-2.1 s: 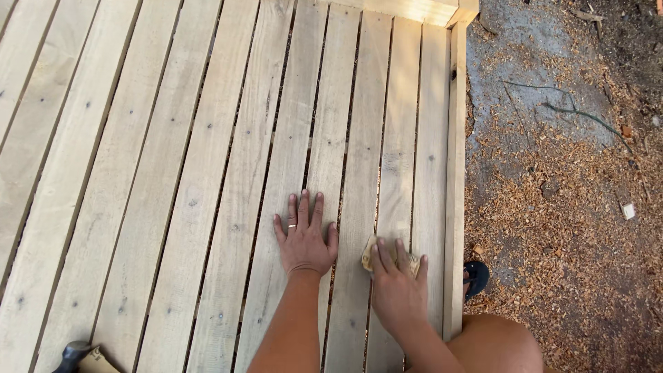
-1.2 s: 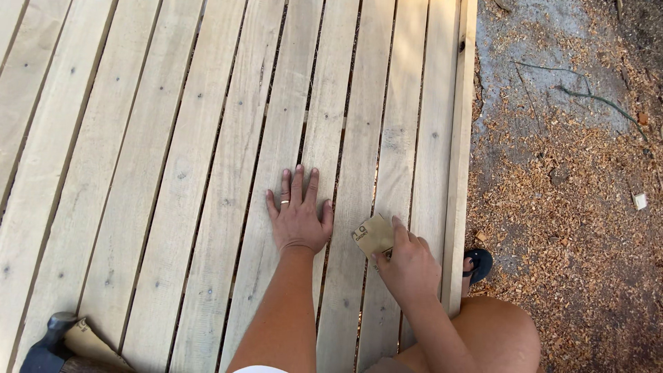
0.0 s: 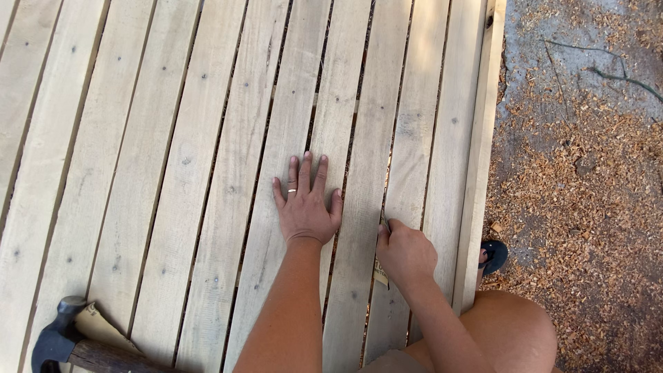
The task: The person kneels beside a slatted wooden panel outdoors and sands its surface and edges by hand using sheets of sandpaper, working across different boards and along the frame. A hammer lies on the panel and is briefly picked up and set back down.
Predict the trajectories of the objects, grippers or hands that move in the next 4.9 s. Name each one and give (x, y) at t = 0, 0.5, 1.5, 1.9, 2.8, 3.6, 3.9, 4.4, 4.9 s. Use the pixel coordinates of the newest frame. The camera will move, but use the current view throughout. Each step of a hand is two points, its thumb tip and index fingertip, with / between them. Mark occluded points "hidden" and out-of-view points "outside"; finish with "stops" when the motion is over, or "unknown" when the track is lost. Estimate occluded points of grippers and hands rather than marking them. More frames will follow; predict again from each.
folded sandpaper sheet, tan printed back and dark grit side: (381, 259) (380, 262) (367, 225) (365, 232) (369, 213) (363, 232) (362, 236) (370, 209) (365, 234)
left hand: (336, 192)/(323, 157) (334, 193)/(321, 157) (344, 238)/(334, 201) (342, 237)/(332, 200) stops
right hand: (382, 237)/(390, 246) (379, 243)/(389, 238) (375, 243)/(381, 248) (374, 243)/(380, 247) (375, 240)/(381, 245) (371, 244)/(378, 247) (371, 246)/(377, 250) (376, 241)/(382, 248) (371, 245)/(378, 248)

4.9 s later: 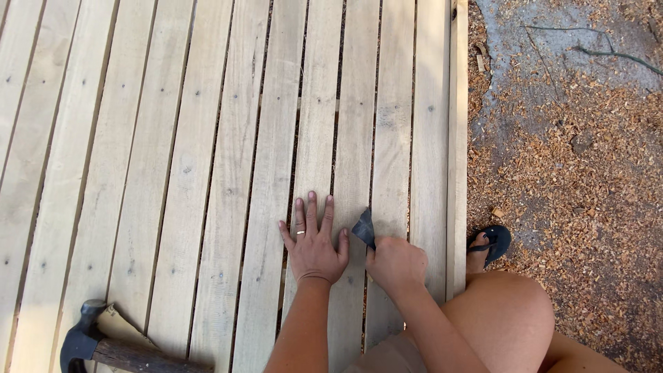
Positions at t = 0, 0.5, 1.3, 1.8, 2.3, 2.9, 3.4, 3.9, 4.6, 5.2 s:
folded sandpaper sheet, tan printed back and dark grit side: (365, 229) (367, 204) (360, 226) (363, 200) (378, 208) (434, 190) (385, 209) (418, 177) (364, 187) (341, 192)
right hand: (371, 240)/(379, 242) (372, 231)/(379, 238) (368, 237)/(376, 243) (371, 228)/(377, 235) (382, 205)/(393, 218) (422, 202)/(429, 216) (395, 208)/(408, 216) (417, 198)/(439, 191) (352, 197)/(365, 182) (346, 199)/(354, 196)

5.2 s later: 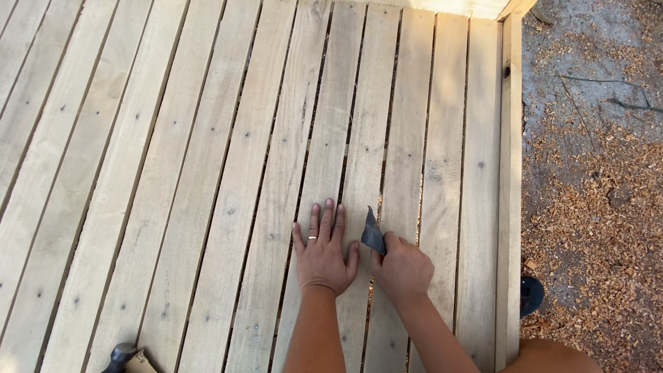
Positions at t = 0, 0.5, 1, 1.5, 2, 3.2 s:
folded sandpaper sheet, tan printed back and dark grit side: (373, 233) (368, 212) (370, 192) (364, 232) (368, 214) (366, 222)
right hand: (378, 241)/(386, 238) (380, 228)/(387, 226) (381, 223)/(386, 222) (378, 235)/(385, 233) (376, 233)/(386, 232) (374, 236)/(381, 240)

